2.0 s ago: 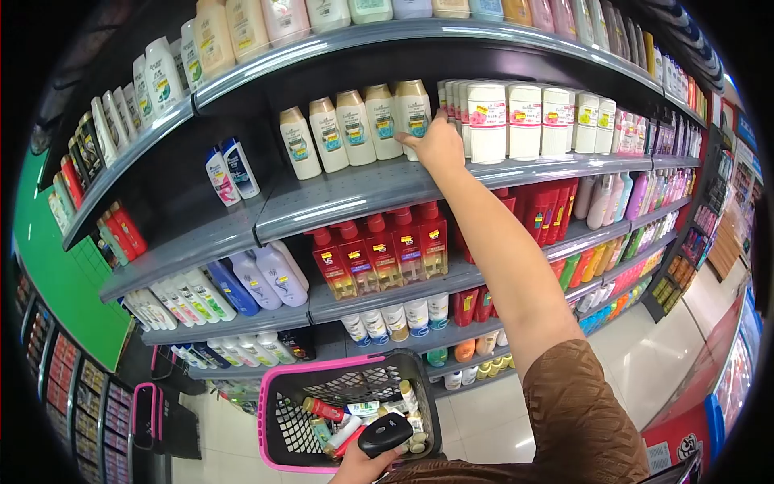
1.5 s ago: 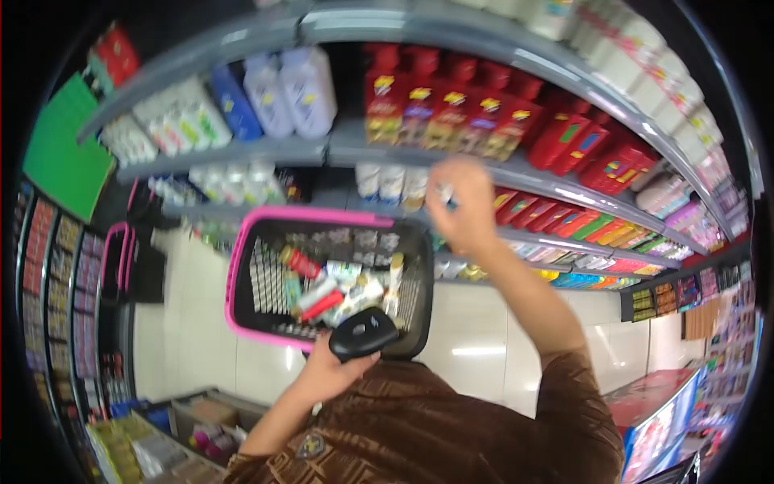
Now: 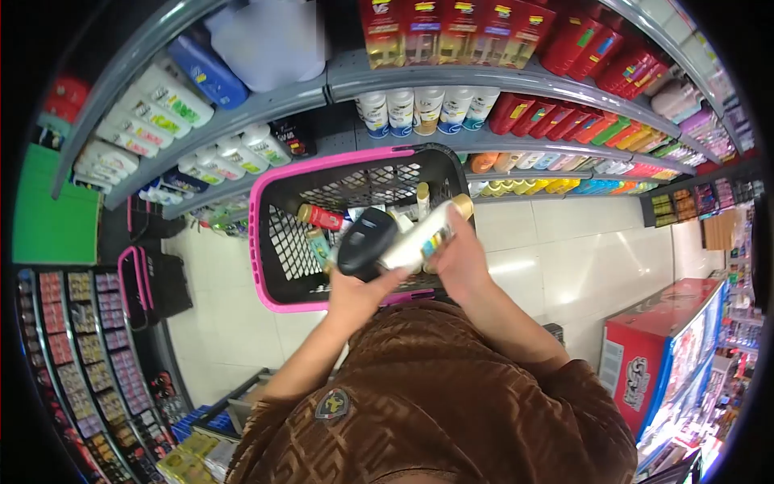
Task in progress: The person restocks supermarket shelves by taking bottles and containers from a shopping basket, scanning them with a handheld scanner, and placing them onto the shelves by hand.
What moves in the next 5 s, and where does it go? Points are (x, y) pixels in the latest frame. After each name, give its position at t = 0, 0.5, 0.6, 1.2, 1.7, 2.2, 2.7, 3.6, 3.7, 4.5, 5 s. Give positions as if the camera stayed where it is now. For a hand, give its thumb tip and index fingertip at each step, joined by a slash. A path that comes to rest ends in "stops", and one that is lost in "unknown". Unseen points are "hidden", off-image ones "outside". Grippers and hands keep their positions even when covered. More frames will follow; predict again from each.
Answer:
black handheld barcode scanner: (365, 243) (393, 263) (381, 268) (384, 280) (378, 301) (412, 292) (439, 280) (391, 261) (376, 270) (348, 288) (351, 287)
white shampoo bottle with gold cap: (426, 235) (431, 236) (437, 226) (478, 224) (493, 273) (523, 252) (494, 221) hidden hidden hidden hidden
left hand: (407, 272)/(391, 234) (415, 288)/(406, 267) (409, 289)/(399, 270) (403, 308)/(402, 287) (393, 332)/(396, 305) (434, 317)/(431, 293) (486, 301)/(452, 250) (417, 284)/(412, 265) (401, 293)/(395, 274) (374, 304)/(372, 295) (379, 303)/(375, 293)
right hand: (456, 209)/(443, 206) (441, 202)/(402, 213) (451, 189)/(401, 204) (501, 235)/(455, 176) (524, 285)/(481, 214) (558, 255)/(506, 196) (527, 186)/(475, 175) unknown

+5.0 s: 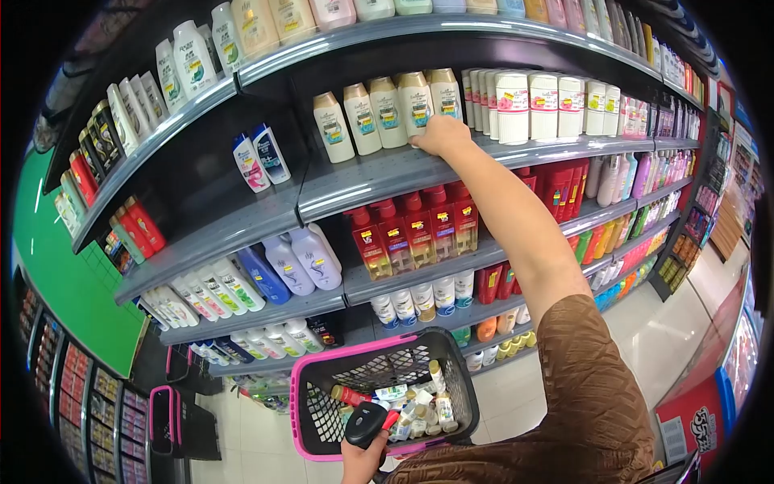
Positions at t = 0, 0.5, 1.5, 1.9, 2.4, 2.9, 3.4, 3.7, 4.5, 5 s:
black handheld barcode scanner: (365, 425) (365, 424) (356, 435) (337, 454) (281, 463) (285, 431) (292, 438) (289, 454) (294, 454) (336, 433)
white shampoo bottle with gold cap: hidden hidden hidden hidden (402, 417) (303, 443) (337, 431) (331, 436) (349, 419) (390, 168)
left hand: (386, 435)/(383, 430) (385, 435)/(381, 426) (375, 439)/(372, 434) (353, 457)/(353, 454) (295, 468)/(296, 466) (295, 444)/(297, 431) (296, 454)/(302, 445) (290, 471)/(292, 456) (298, 472)/(302, 455) (348, 449)/(348, 438)
right hand: (414, 144)/(434, 135) (413, 143)/(434, 134) (415, 132)/(435, 127) (421, 418)/(418, 399) (407, 420)/(407, 405) (311, 444)/(315, 420) (344, 423)/(335, 417) (342, 432)/(328, 420) (362, 419)/(349, 405) (367, 196)/(407, 141)

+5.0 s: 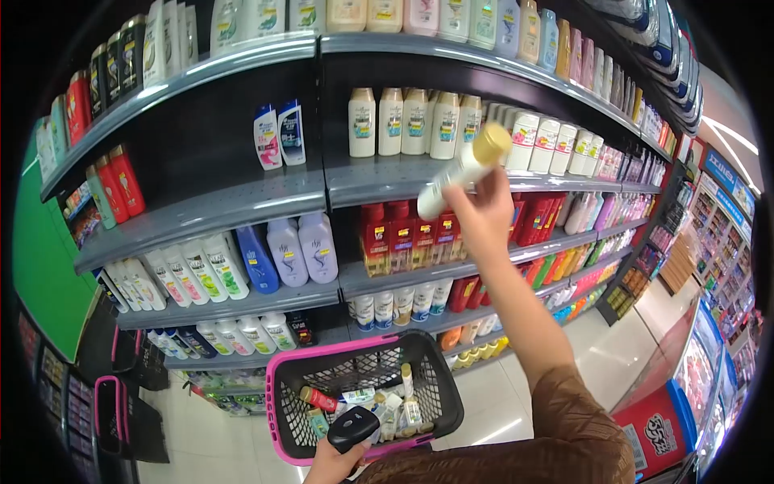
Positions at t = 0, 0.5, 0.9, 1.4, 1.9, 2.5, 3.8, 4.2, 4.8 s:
black handheld barcode scanner: (353, 428) (380, 416) (369, 417) (368, 414) (398, 409) (320, 444) (251, 413) (303, 450) (340, 418)
white shampoo bottle with gold cap: (464, 171) (422, 127) (421, 126) (420, 123) (420, 122) hidden hidden hidden hidden
white shampoo bottle with gold cap: hidden hidden hidden hidden hidden hidden (289, 424) (324, 409) (386, 384)
left hand: (370, 443)/(365, 433) (401, 426)/(395, 419) (391, 428)/(383, 412) (388, 429)/(376, 410) (413, 421)/(404, 401) (335, 458)/(332, 453) (273, 432)/(264, 410) (308, 449)/(295, 427) (351, 437)/(350, 424)
right hand: (445, 189)/(477, 153) (410, 132)/(443, 120) (415, 160)/(434, 155) (413, 153)/(433, 153) (419, 156)/(429, 154) (387, 396)/(387, 383) (324, 418)/(323, 414) (330, 392)/(324, 388) (401, 378)/(369, 367)

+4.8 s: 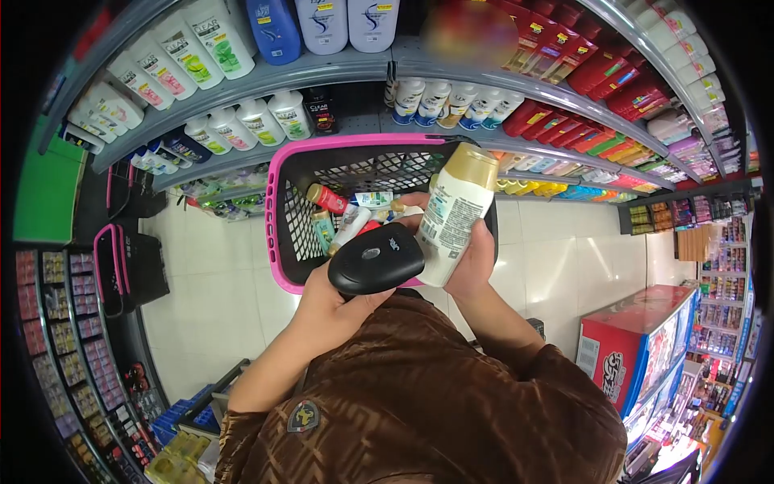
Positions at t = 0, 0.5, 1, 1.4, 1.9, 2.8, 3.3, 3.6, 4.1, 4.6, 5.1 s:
black handheld barcode scanner: (375, 259) (425, 234) (413, 239) (362, 258) (354, 259) (357, 265) (339, 268) (321, 278) (292, 308) (289, 272) (379, 258)
white shampoo bottle with gold cap: (455, 215) (501, 193) (500, 167) hidden hidden hidden hidden hidden hidden hidden hidden
white shampoo bottle with gold cap: hidden hidden hidden hidden hidden hidden hidden hidden hidden (378, 235) (425, 185)
left hand: (388, 293)/(389, 270) (444, 260)/(443, 239) (432, 265)/(429, 245) (377, 284)/(373, 247) (364, 276)/(368, 268) (374, 281)/(373, 268) (361, 286)/(361, 261) (342, 291)/(339, 288) (314, 317)/(306, 310) (308, 282)/(306, 278) (396, 285)/(396, 260)
right hand: (480, 213)/(430, 182) (519, 198)/(464, 165) (512, 162)/(488, 142) unknown

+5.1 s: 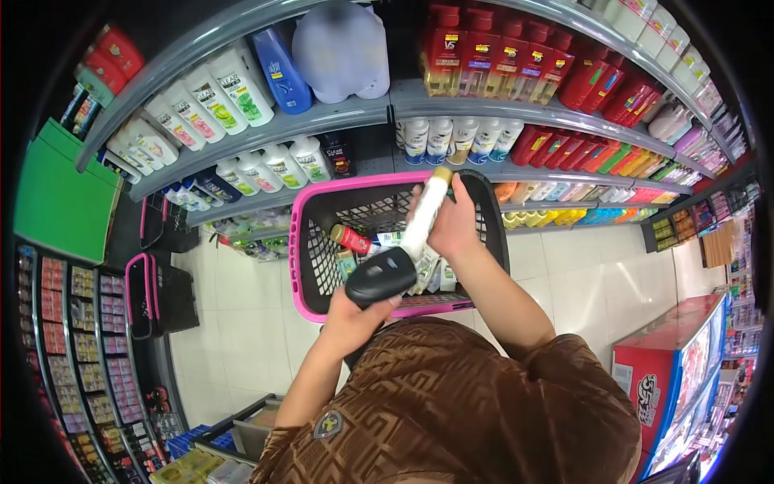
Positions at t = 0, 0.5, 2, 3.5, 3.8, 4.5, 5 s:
black handheld barcode scanner: (380, 277) (367, 313) (379, 284) (300, 316) (334, 307) (348, 304) (325, 316)
white shampoo bottle with gold cap: (426, 214) (415, 268) (448, 279) outside stops
left hand: (396, 301)/(396, 279) (374, 338)/(370, 305) (391, 312)/(393, 288) (313, 337)/(313, 312) (346, 328)/(348, 303) (364, 325)/(368, 307) (337, 336)/(341, 316)
right hand: (457, 176)/(428, 183) (430, 209)/(378, 229) (435, 314)/(422, 310) outside outside outside outside

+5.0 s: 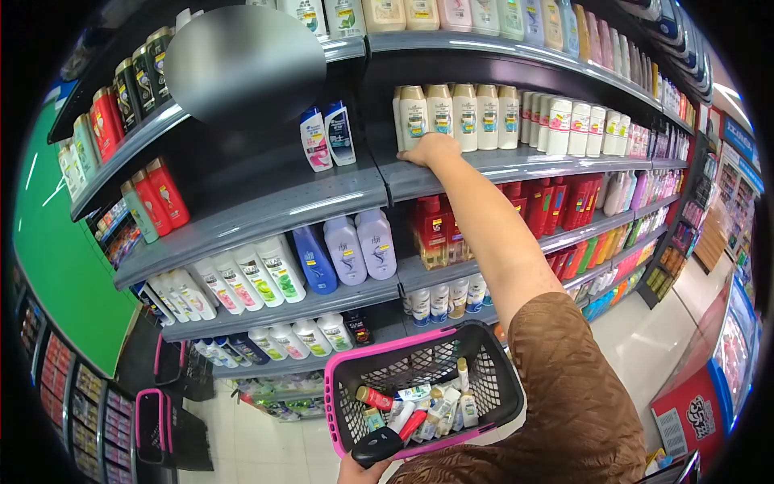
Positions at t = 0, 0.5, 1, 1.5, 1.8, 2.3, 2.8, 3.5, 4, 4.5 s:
black handheld barcode scanner: (376, 446) (369, 447) (384, 445) (336, 449) (304, 431) (315, 430) (347, 436) (438, 405) (442, 397) (437, 404)
white shampoo bottle with gold cap: (414, 120) (409, 144) hidden hidden hidden hidden hidden hidden hidden hidden
white shampoo bottle with gold cap: hidden hidden hidden (436, 415) (396, 393) (378, 419) (405, 406) (479, 378) (477, 371) (472, 366)
left hand: (388, 460)/(390, 445) (379, 460)/(377, 449) (393, 454)/(389, 447) (343, 461)/(344, 453) (311, 443)/(313, 434) (314, 445)/(321, 436) (350, 453)/(355, 440) (451, 414)/(449, 407) (455, 405)/(452, 399) (451, 412)/(448, 407)
right hand: (398, 157)/(425, 149) (414, 303)/(428, 303) (456, 408)/(455, 397) (429, 418)/(436, 412) (400, 376)/(379, 392) (389, 399)/(381, 404) (429, 397)/(396, 395) (497, 373)/(471, 371) (491, 365)/(468, 367) (487, 359)/(465, 359)

